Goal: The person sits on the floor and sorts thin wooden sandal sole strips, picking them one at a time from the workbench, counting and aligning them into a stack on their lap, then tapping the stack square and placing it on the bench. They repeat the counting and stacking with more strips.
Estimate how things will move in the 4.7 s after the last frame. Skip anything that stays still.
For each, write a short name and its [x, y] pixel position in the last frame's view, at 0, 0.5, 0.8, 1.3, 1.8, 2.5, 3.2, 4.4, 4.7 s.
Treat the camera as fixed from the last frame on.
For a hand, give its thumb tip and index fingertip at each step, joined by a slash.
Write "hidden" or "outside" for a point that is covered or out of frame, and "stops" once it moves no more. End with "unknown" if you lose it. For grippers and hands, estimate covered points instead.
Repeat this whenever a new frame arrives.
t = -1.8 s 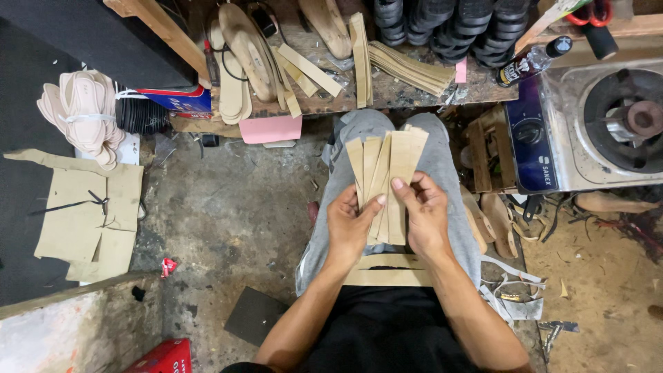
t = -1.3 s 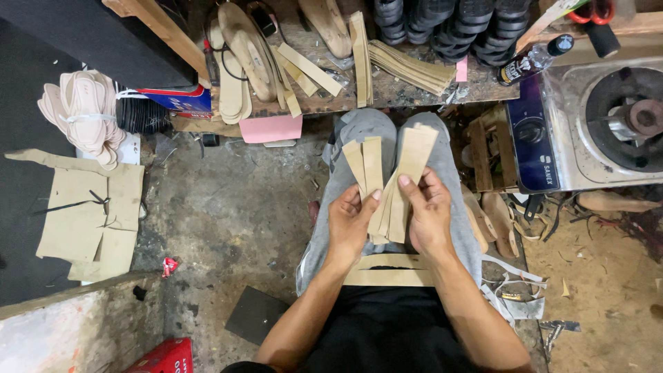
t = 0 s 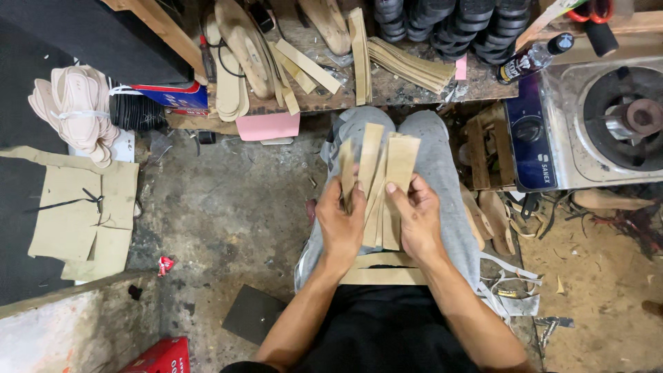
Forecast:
bundle of tan strips: [396, 192] [414, 186] [395, 189] [409, 182] [480, 160] [421, 183] [400, 184] [430, 153] [443, 143]
tan strip with dark spot: [385, 260] [385, 260] [385, 260] [385, 260] [396, 279] [351, 184] [360, 178] [339, 190] [347, 195]
plain tan strip: [383, 277] [383, 277] [383, 277] [383, 277] [378, 238] [369, 182] hidden hidden hidden
left hand: [361, 190]/[355, 172] [359, 188]/[373, 183] [375, 194]/[377, 182] [379, 207]/[367, 172] [389, 285]/[390, 273] [364, 183]/[366, 175] [377, 187]/[374, 166] [342, 175]/[339, 164] [347, 179]/[349, 172]
right hand: [391, 184]/[388, 174] [413, 175]/[404, 165] [396, 186]/[389, 172] [406, 180]/[398, 168] [477, 159]/[478, 141] [423, 178]/[415, 163] [401, 174]/[400, 163] [427, 166]/[435, 135] [445, 166]/[451, 140]

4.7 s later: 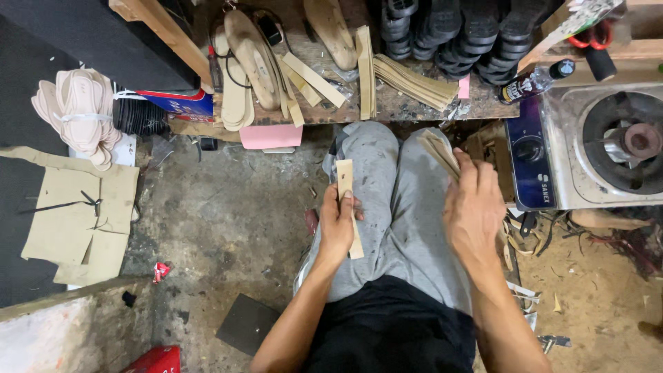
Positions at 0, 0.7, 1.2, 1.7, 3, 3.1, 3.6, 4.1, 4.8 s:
bundle of tan strips: [445, 162] [439, 157] [366, 172] [355, 152] [348, 86] [354, 87] [350, 73] [423, 141] [417, 162]
tan strip with dark spot: [348, 208] [303, 81] stops
left hand: [349, 193]/[351, 186] [391, 124]/[381, 94] [360, 146]/[335, 121] [350, 132]/[353, 120] [344, 75]/[351, 65] [351, 77]/[359, 71] [355, 78]/[332, 60] [417, 162]/[426, 115] [405, 180]/[400, 145]
right hand: [447, 184]/[454, 159] [440, 171]/[451, 144] [370, 209]/[371, 168] [361, 189]/[366, 150] [371, 106]/[369, 77] [373, 108]/[373, 83] [363, 103]/[367, 82] [523, 131]/[529, 104] [466, 164]/[501, 136]

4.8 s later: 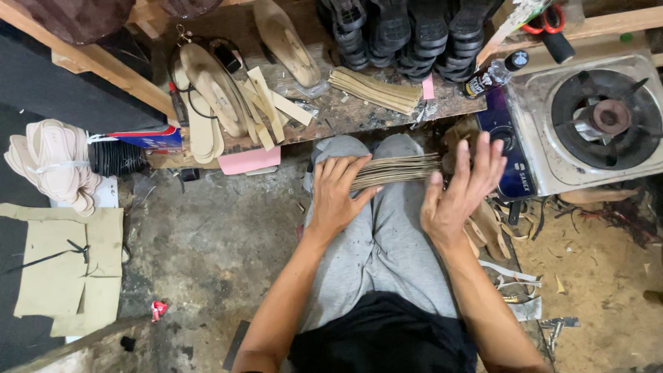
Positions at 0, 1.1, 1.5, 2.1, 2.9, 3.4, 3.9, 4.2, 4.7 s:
bundle of tan strips: [387, 171] [337, 101] [347, 108] [350, 112] [345, 111] [335, 111] [339, 108] [338, 106] [341, 102]
thick stack of tan strips: [376, 91] [376, 91] [376, 90] [374, 89] [367, 86] [372, 80] [359, 91] [357, 81] hidden
left hand: [379, 191]/[368, 156] [341, 112]/[347, 107] [350, 112]/[354, 114] [353, 112]/[353, 111] [348, 110]/[342, 105] [342, 110]/[325, 104] [350, 110]/[332, 102] [350, 112]/[330, 105] [361, 108]/[341, 107]
right hand: [434, 169]/[462, 138] [412, 105]/[412, 90] [408, 115]/[400, 84] [407, 110]/[402, 86] [402, 113]/[398, 89] [403, 118]/[404, 92] [382, 134]/[379, 107] [386, 128]/[386, 94] [374, 146]/[373, 115]

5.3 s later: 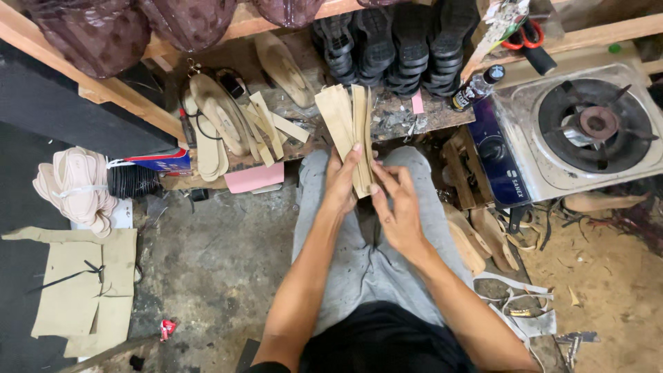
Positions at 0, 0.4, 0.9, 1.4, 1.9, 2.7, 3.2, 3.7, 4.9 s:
bundle of tan strips: [350, 139] [366, 171] [382, 196] [384, 197] [385, 198] [383, 198] [386, 198] [384, 200] [391, 203]
left hand: [357, 147]/[357, 141] [379, 194]/[352, 159] [376, 226]/[363, 174] [375, 227]/[366, 174] [373, 228]/[365, 174] [374, 228]/[366, 173] [374, 228]/[366, 174] [374, 231]/[376, 196] [370, 233]/[388, 194]
right hand: [372, 192]/[378, 163] [401, 211]/[400, 196] [409, 195]/[418, 164] [410, 214]/[421, 209] [413, 209]/[419, 202] [417, 209]/[415, 186] [417, 204]/[420, 197] [416, 201]/[418, 187] [443, 189]/[456, 184]

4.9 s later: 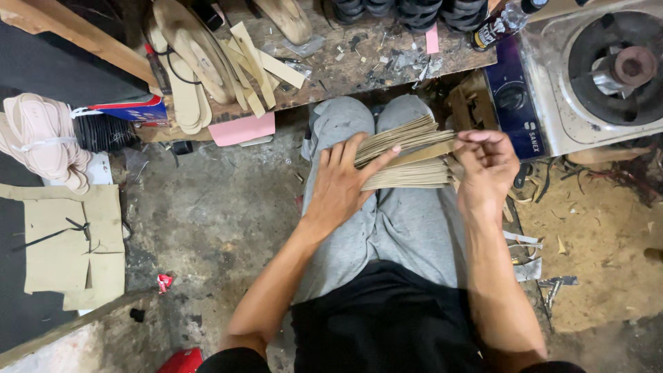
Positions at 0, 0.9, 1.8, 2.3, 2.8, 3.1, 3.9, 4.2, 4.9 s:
bundle of tan strips: [399, 157] [401, 159] [394, 161] [394, 166] [337, 106] [316, 104] [305, 139] [310, 146] [383, 126]
few tan strips: hidden hidden hidden hidden hidden [346, 98] [356, 89] [346, 130] hidden
left hand: [374, 190]/[398, 148] [373, 189]/[391, 150] [379, 187]/[376, 137] [381, 198]/[376, 142] [344, 135]/[318, 110] [329, 123]/[316, 111] [322, 150]/[330, 145] [330, 162]/[336, 146] [373, 171]/[350, 115]
right hand: [456, 141]/[472, 136] [471, 153]/[485, 120] [443, 141]/[442, 119] [431, 142]/[432, 122] [459, 141]/[455, 116] [427, 140]/[427, 121] [382, 137]/[383, 122] [370, 165]/[367, 151] [448, 165]/[467, 132]

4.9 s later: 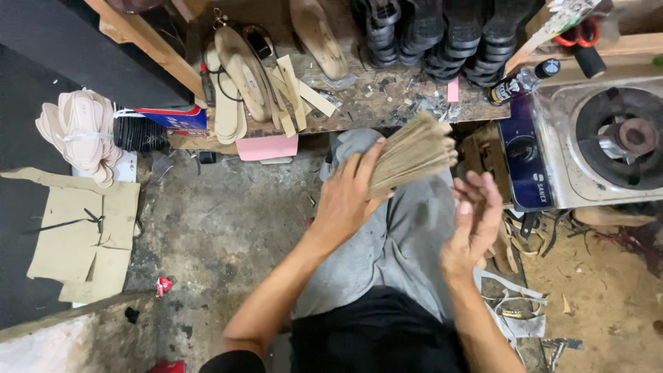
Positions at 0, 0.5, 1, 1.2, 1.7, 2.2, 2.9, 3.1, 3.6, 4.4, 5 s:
bundle of tan strips: [404, 161] [402, 185] [404, 180] [400, 185] [404, 184] [404, 188] [332, 117] [303, 82] [275, 30] [271, 34] [271, 34]
left hand: [390, 201]/[376, 147] [385, 217]/[381, 167] [380, 210]/[374, 161] [380, 215]/[381, 170] [375, 211]/[341, 154] [377, 215]/[377, 171] [333, 140]/[326, 127] [297, 97]/[302, 95] [267, 6]/[280, 21] [284, 45]/[268, 44] [311, 167]/[304, 150]
right hand: [462, 202]/[481, 175] [446, 185]/[457, 150] [426, 186]/[460, 145] [416, 179]/[442, 137] [364, 229]/[382, 169] [444, 157]/[456, 121] [473, 163]/[473, 141] [467, 164]/[467, 145] [457, 166]/[459, 150] [453, 166]/[460, 149] [410, 145]/[408, 130]

